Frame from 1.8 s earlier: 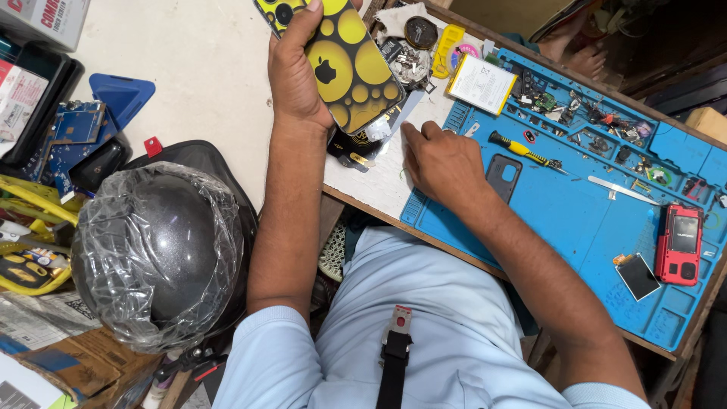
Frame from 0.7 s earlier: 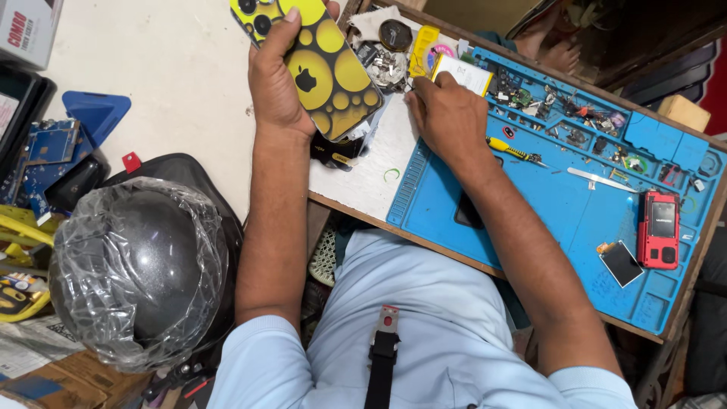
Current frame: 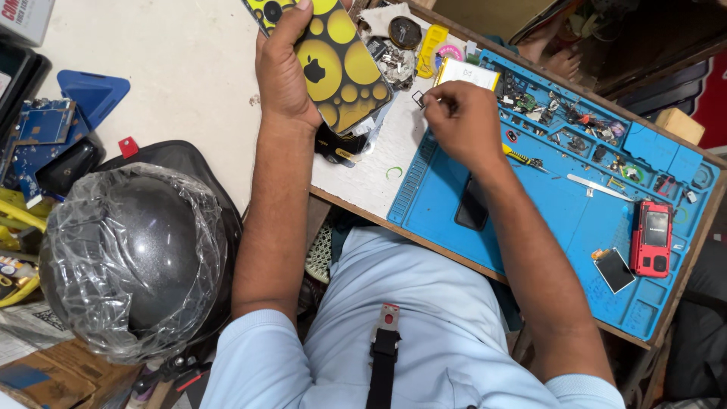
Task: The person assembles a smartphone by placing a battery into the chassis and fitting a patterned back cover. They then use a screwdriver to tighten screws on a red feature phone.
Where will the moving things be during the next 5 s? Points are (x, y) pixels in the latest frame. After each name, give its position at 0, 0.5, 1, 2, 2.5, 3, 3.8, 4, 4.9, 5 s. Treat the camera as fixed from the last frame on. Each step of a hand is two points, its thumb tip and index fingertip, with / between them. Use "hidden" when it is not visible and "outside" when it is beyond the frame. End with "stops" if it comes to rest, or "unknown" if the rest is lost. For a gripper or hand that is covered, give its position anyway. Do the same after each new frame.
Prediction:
yellow bubble-patterned smartphone: (321, 55) (320, 55) (400, 100) (445, 160) (450, 160) (451, 164) (451, 164) (452, 162) (436, 169) (436, 168)
small SIM card tray: (419, 99) (449, 114) (482, 130) (512, 127) (506, 131) (508, 126) (507, 129) (505, 133) stops
left hand: (303, 6)/outside (303, 5)/outside (408, 78)/(423, 60) (460, 133)/(472, 118) (469, 137)/(471, 114) (473, 141)/(475, 114) (473, 143)/(474, 116) (474, 141)/(473, 109) (455, 139)/(473, 121) (456, 140)/(474, 119)
right hand: (427, 101)/(429, 100) (421, 58)/(425, 54) (478, 132)/(473, 96) (527, 115)/(528, 113) (516, 118)/(522, 120) (510, 120)/(517, 123) (511, 121)/(515, 124) (517, 122)/(518, 124) (517, 153)/(513, 151) (519, 154)/(515, 150)

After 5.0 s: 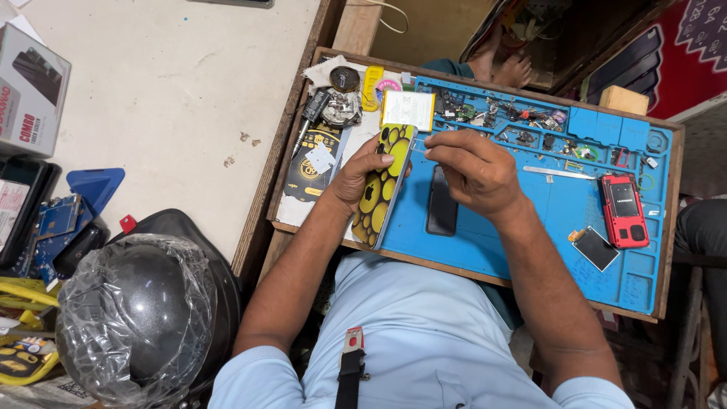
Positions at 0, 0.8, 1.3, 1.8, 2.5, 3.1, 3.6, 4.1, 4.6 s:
yellow bubble-patterned smartphone: (384, 185) (394, 186) (383, 159) (388, 146) (383, 152) (384, 145) (356, 123) (345, 155) (298, 146)
left hand: (390, 157)/(410, 136) (402, 165)/(413, 133) (383, 136)/(376, 112) (375, 139)/(378, 94) (372, 160)/(366, 87) (385, 160)/(361, 91) (371, 146)/(383, 101) (349, 189)/(317, 135) (319, 149)/(296, 117)
right hand: (442, 157)/(432, 155) (431, 149)/(429, 126) (406, 170)/(404, 142) (412, 169)/(407, 138) (400, 180)/(398, 144) (387, 211)/(403, 132) (393, 202)/(428, 120) (464, 183)/(469, 154) (375, 235)/(368, 215)

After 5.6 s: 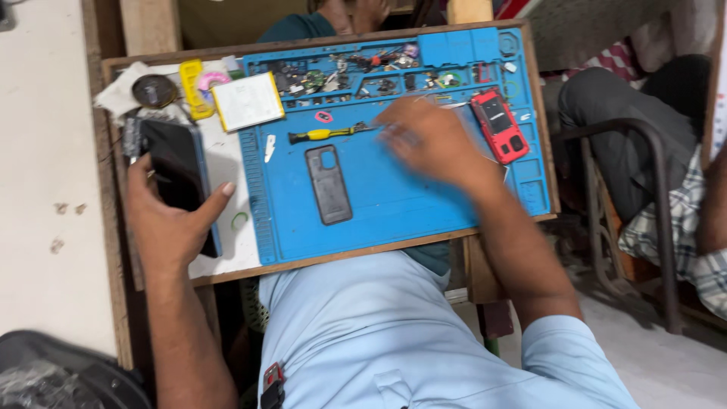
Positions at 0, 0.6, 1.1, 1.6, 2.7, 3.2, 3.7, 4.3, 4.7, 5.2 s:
yellow bubble-patterned smartphone: (182, 182) (201, 188) (208, 187) (211, 189) (221, 186) (252, 189) (306, 199) (312, 189) (316, 194) (321, 188)
thin green rubber band: hidden hidden hidden hidden hidden (425, 237) (315, 110) (323, 101) (321, 123) (325, 123)
left hand: (230, 185)/(157, 154) (193, 186)/(211, 143) (178, 180)/(223, 147) (195, 175)/(225, 146) (222, 180)/(236, 142) (256, 187)/(278, 155) (317, 199)/(337, 186) (308, 187)/(335, 172) (310, 176)/(340, 184) (308, 177)/(319, 177)
right hand: (391, 140)/(384, 124) (512, 79)/(518, 78) (506, 88)/(515, 83) (510, 83)/(511, 71) (409, 279)/(404, 276) (435, 236)/(418, 238) (320, 159)/(300, 92) (312, 141)/(309, 92) (312, 147)/(304, 122) (316, 143)/(316, 125)

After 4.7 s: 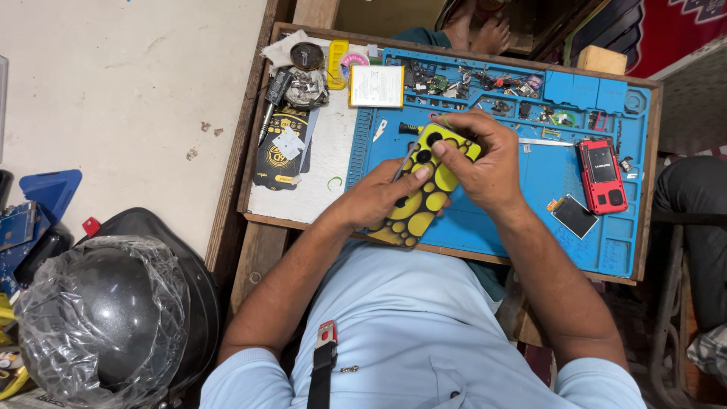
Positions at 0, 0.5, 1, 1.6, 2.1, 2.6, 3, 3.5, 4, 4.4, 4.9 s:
yellow bubble-patterned smartphone: (423, 186) (428, 182) (422, 180) (416, 174) (429, 177) (425, 164) (404, 145) (427, 155) (457, 200) (437, 198) (425, 195)
thin green rubber band: (452, 126) (454, 127) hidden hidden hidden hidden (476, 193) hidden hidden hidden (451, 191)
left hand: (426, 168)/(443, 186) (423, 169)/(428, 173) (416, 166)/(423, 167) (405, 162)/(410, 157) (415, 195)/(409, 181) (404, 160)/(401, 153) (377, 130)/(394, 122) (402, 168)/(411, 147) (421, 215)/(429, 199) (435, 204)/(432, 176) (420, 168)/(423, 165)
right hand: (435, 145)/(438, 121) (440, 143)/(444, 127) (451, 145)/(448, 129) (482, 132)/(471, 117) (431, 222)/(435, 141) (459, 192)/(465, 184) (598, 252)/(571, 255) (551, 198)/(493, 123) (443, 223)/(442, 190) (464, 200)/(469, 161) (464, 198)/(485, 148)

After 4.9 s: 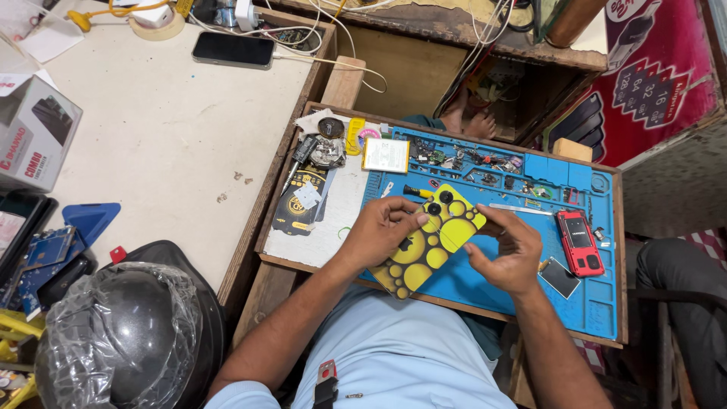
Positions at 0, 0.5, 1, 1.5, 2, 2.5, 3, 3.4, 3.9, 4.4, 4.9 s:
yellow bubble-patterned smartphone: (428, 241) (432, 249) (431, 242) (431, 243) (441, 253) (441, 250) (441, 243) (444, 247) (449, 247) (455, 251) (447, 265)
left hand: (424, 217)/(426, 215) (428, 223)/(431, 223) (436, 235)/(439, 208) (438, 238)/(438, 208) (442, 264)/(458, 230) (448, 257)/(457, 236) (445, 254)/(456, 232) (448, 249)/(461, 237) (451, 250)/(460, 236) (454, 264)/(458, 256) (444, 258)/(457, 266)
right hand: (462, 245)/(479, 202) (458, 257)/(479, 204) (459, 246)/(469, 199) (464, 240)/(471, 198) (480, 218)/(478, 209) (479, 215)/(476, 206) (476, 219)/(471, 202) (477, 213)/(471, 212) (480, 217)/(472, 209) (469, 229)/(466, 224) (459, 224)/(455, 221)

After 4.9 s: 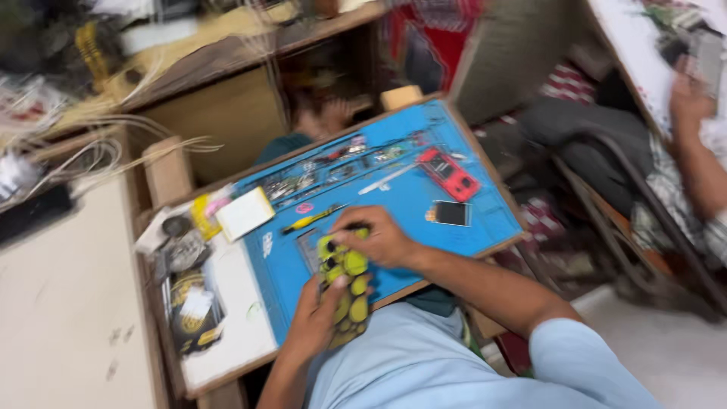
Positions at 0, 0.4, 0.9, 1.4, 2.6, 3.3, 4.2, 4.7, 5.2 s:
yellow bubble-patterned smartphone: (345, 286) (341, 290) (196, 311) (192, 305) (194, 311) stops
small black LCD screen: (451, 212) (451, 212) (451, 212) (451, 212) (451, 212) (451, 212) (455, 182) (430, 140) (418, 150)
yellow and black screwdriver: (309, 220) (309, 220) (309, 220) (309, 220) (309, 220) (309, 220) (309, 221) (293, 204) (418, 209)
left hand: (344, 278)/(362, 273) (332, 286)/(347, 273) (219, 315)/(166, 280) (225, 307)/(174, 322) (217, 299)/(158, 307) (309, 247)/(296, 214) (308, 230)/(300, 215) (282, 214)/(283, 210) (338, 258)/(291, 241)
right hand: (339, 238)/(336, 235) (330, 248)/(329, 240) (348, 226)/(342, 217) (332, 256)/(324, 243) (330, 277)/(320, 258) (433, 194)/(435, 177) (450, 196)/(453, 167) (421, 172)/(427, 148) (383, 200)/(393, 198)

